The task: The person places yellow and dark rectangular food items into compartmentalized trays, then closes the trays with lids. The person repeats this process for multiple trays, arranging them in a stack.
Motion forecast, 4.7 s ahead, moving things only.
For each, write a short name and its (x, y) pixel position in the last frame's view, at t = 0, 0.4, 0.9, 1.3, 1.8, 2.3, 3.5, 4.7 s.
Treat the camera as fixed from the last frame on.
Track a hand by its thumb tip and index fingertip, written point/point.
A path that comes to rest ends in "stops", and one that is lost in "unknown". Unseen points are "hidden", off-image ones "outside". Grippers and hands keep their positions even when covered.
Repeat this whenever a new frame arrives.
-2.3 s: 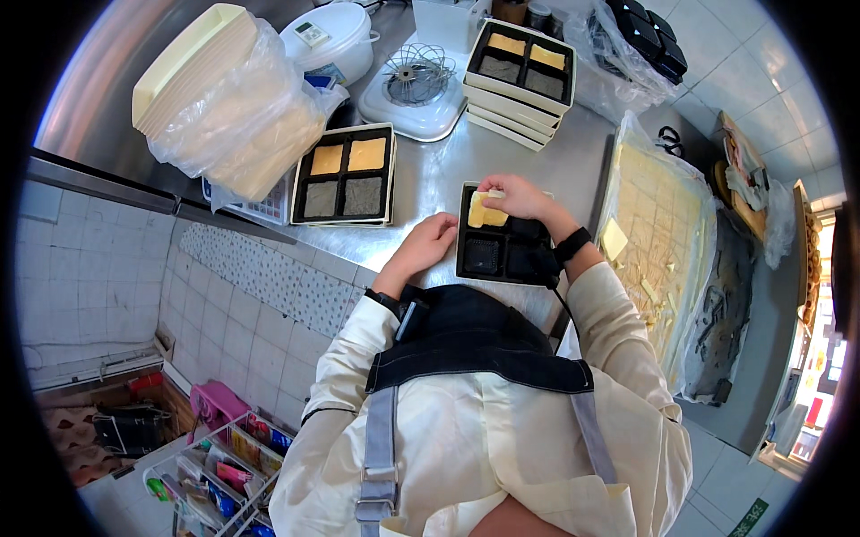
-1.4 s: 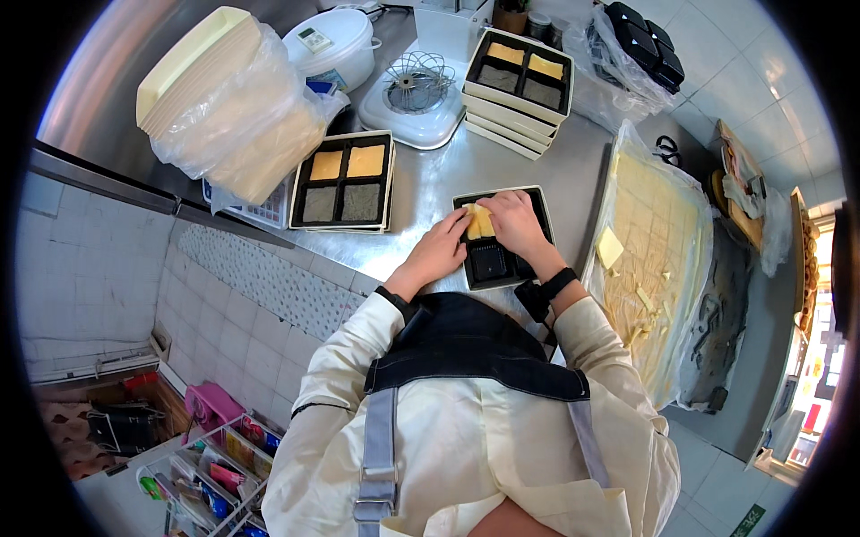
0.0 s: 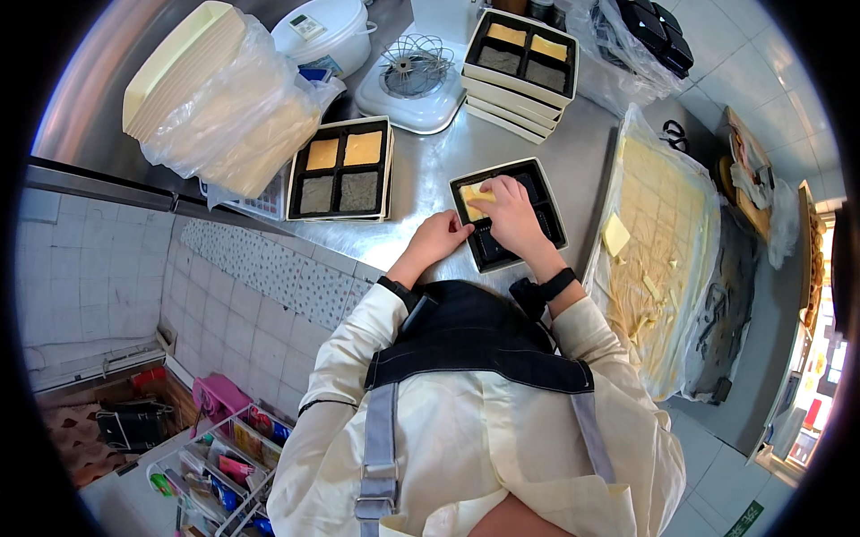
four-compartment black tray in cream box: (507, 216) (507, 217) (503, 217) (493, 228) (495, 229) (495, 229) (502, 227) (499, 233)
smooth yellow cake square: (615, 234) (615, 234) (615, 234) (615, 234) (610, 230) (580, 236) (471, 246) (472, 248)
left hand: (473, 229)/(453, 232) (470, 228)/(452, 231) (463, 194)/(449, 201) (454, 177)/(443, 189) (408, 246)/(414, 247) (421, 232)/(426, 228) (466, 252)/(445, 239) (461, 243)/(441, 241)
right hand: (485, 215)/(473, 202) (488, 217)/(474, 201) (543, 224)/(528, 205) (625, 260)/(635, 242) (603, 240)/(616, 218) (599, 233)/(598, 216) (480, 256)/(468, 237) (492, 252)/(490, 241)

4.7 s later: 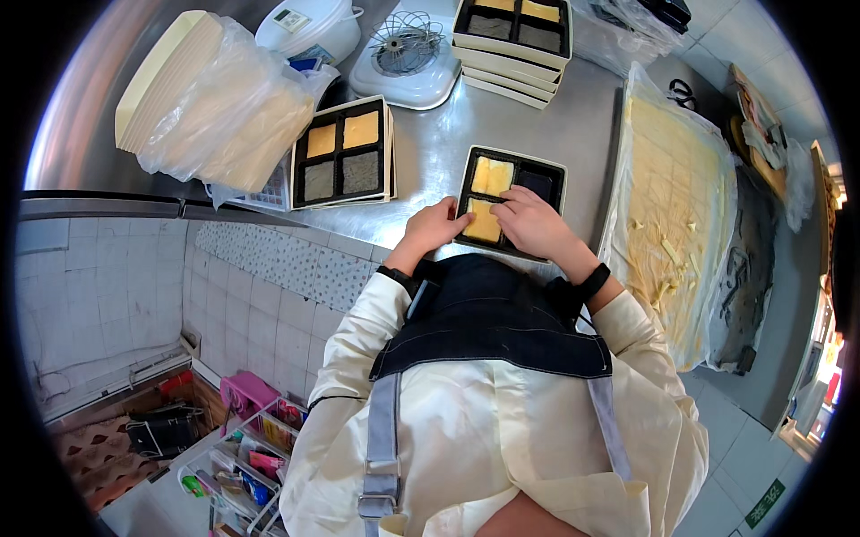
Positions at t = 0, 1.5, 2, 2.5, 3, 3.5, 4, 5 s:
dark speckled cake square: (748, 359) (748, 359) (748, 359) (748, 359) (748, 359) (741, 352) (747, 361) (562, 276)
left hand: (472, 217)/(452, 216) (459, 210)/(454, 217) (419, 187)/(429, 201) (413, 174)/(419, 185) (508, 232)/(500, 252) (575, 270)/(574, 273) (559, 277)/(560, 279) (562, 305)/(567, 272)
right hand: (504, 224)/(501, 212) (609, 232)/(608, 225) (656, 310)/(673, 311) (646, 351)/(661, 332) (717, 375)/(732, 375) (736, 355)/(746, 359) (747, 360)/(748, 364) (568, 290)/(565, 266)

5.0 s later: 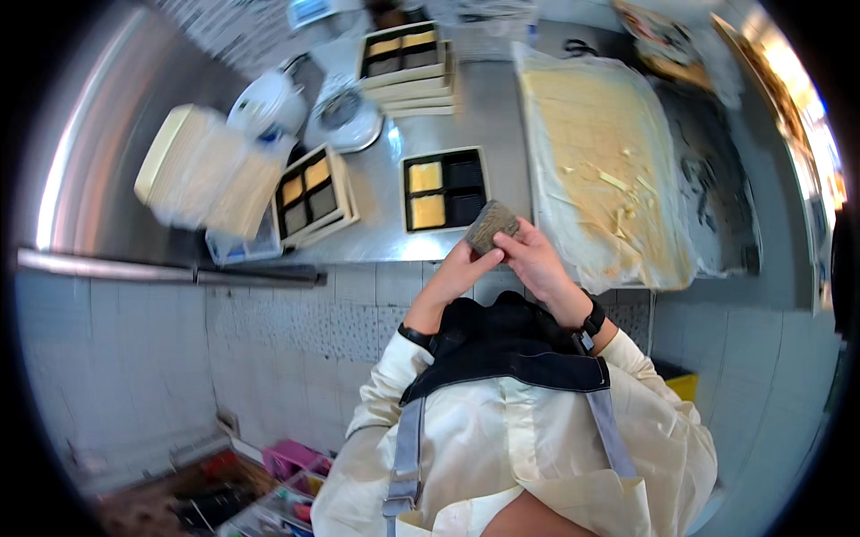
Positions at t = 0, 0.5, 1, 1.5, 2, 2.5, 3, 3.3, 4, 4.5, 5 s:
dark speckled cake square: (492, 228) (514, 223) (532, 211) (565, 203) (465, 215) (419, 177) (434, 197) (451, 203) (464, 210) stops
thin dark cake strip: hidden hidden (736, 252) (680, 190) (508, 200) (411, 188) (408, 192) (416, 198) (413, 222) stops
left hand: (498, 249)/(497, 224) (513, 218)/(513, 210) (531, 207)/(525, 201) (540, 193)/(554, 182) (432, 212)/(456, 193) (394, 203)/(411, 170) (400, 202)/(417, 185) (404, 206)/(419, 194) (407, 227)/(419, 216) stops
right hand: (499, 235)/(493, 220) (741, 238)/(743, 238) (731, 254)/(737, 254) (687, 194)/(673, 186) (515, 194)/(497, 197) (414, 195)/(414, 186) (439, 183)/(446, 156) (459, 192)/(454, 171) (468, 201)/(465, 191) (470, 209)/(460, 201) (465, 204)/(450, 194)

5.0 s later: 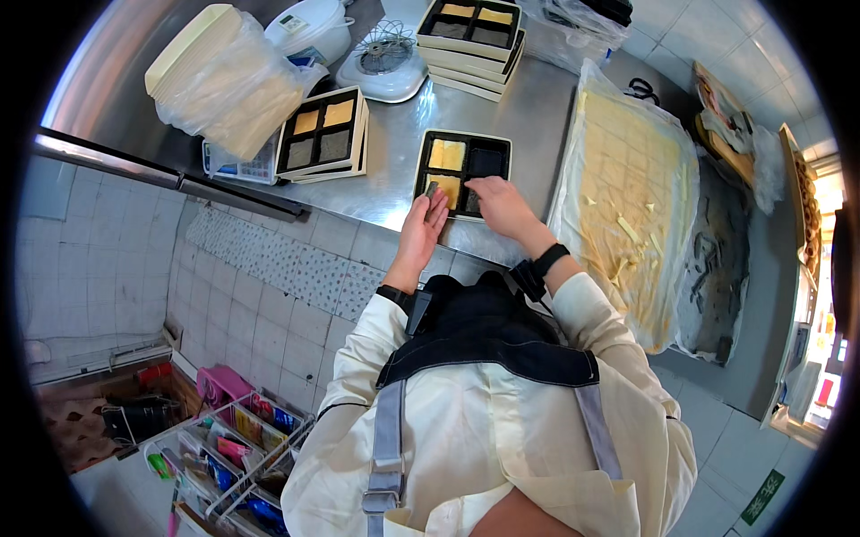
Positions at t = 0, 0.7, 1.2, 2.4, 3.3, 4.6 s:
thin dark cake strip: (431, 192) (465, 192) (465, 193) (471, 201) hidden hidden
left hand: (422, 197)/(435, 190) (467, 191)/(459, 181) (461, 196)/(453, 182) (468, 224)/(469, 212) (437, 224)/(436, 207) (433, 218)/(434, 202)
right hand: (485, 198)/(473, 182) (498, 200)/(492, 195) (493, 216)/(493, 210) (478, 202)/(477, 184) (473, 214)/(473, 192) (658, 279)/(666, 265)

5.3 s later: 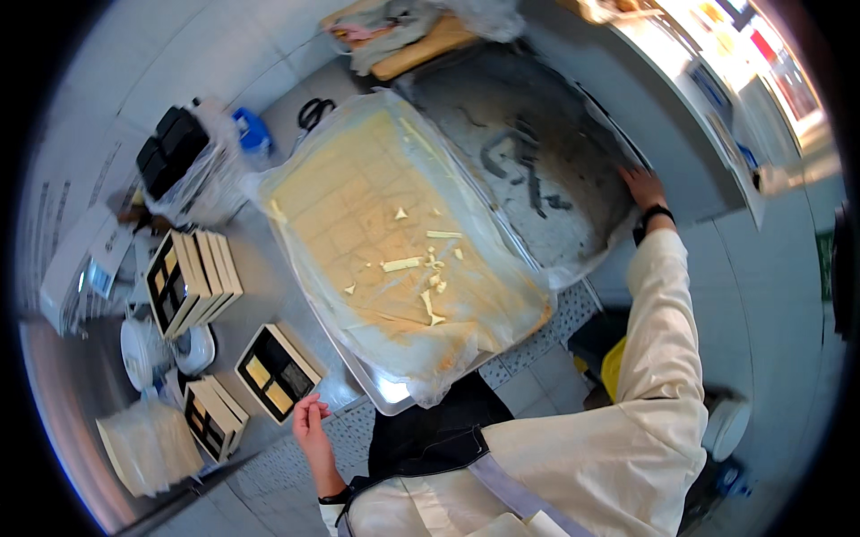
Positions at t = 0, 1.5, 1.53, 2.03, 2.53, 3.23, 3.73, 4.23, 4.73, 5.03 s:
dark gray cake square: (632, 175) (238, 447) (235, 447) (228, 403) (236, 391) (279, 343) (278, 343) (283, 338) (289, 335) (293, 333)
thin dark gray cake strip: hidden hidden hidden (232, 396) (235, 392) (250, 428) (249, 404) (268, 343) (271, 347) (275, 350)
left hand: (310, 405)/(314, 396) (246, 411)/(258, 394) (244, 412)/(255, 395) (227, 394)/(234, 375) (230, 391)/(240, 372) (250, 425)/(256, 411) (248, 400)/(243, 387) (278, 344)/(264, 333) (273, 345)/(263, 339) (275, 356)/(273, 346)
right hand: (631, 182)/(623, 172) (270, 431)/(231, 426) (266, 433)/(226, 428) (249, 390)/(241, 371) (248, 369)/(248, 366) (284, 331)/(277, 319) (289, 340)/(278, 329) (279, 346)/(273, 330) (279, 344)/(277, 335) (283, 342)/(279, 335)

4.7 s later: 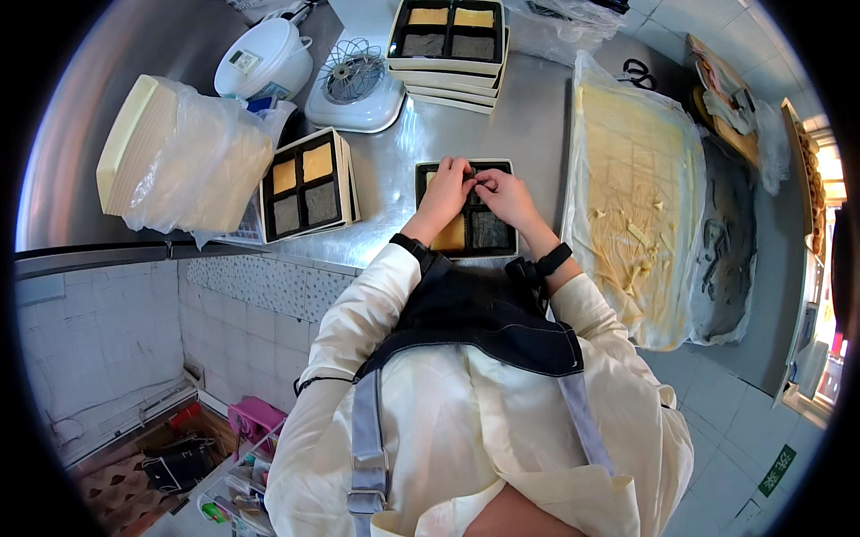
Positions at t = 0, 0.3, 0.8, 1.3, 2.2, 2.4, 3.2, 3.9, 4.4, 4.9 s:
left hand: (470, 181)/(467, 168) (465, 193)/(470, 183) (477, 206)/(472, 199) (441, 197)/(445, 191) (374, 245)/(379, 233) (361, 245)/(368, 234) (356, 258)/(362, 246) (365, 257)/(371, 246) stops
right hand: (479, 187)/(479, 178) (482, 189)/(478, 178) (512, 199)/(505, 184) (508, 210)/(506, 197) (468, 190)/(467, 187) (471, 172)/(473, 173) (472, 179)/(476, 179) (470, 177)/(475, 178) (466, 190)/(470, 189) (470, 176)/(474, 177)

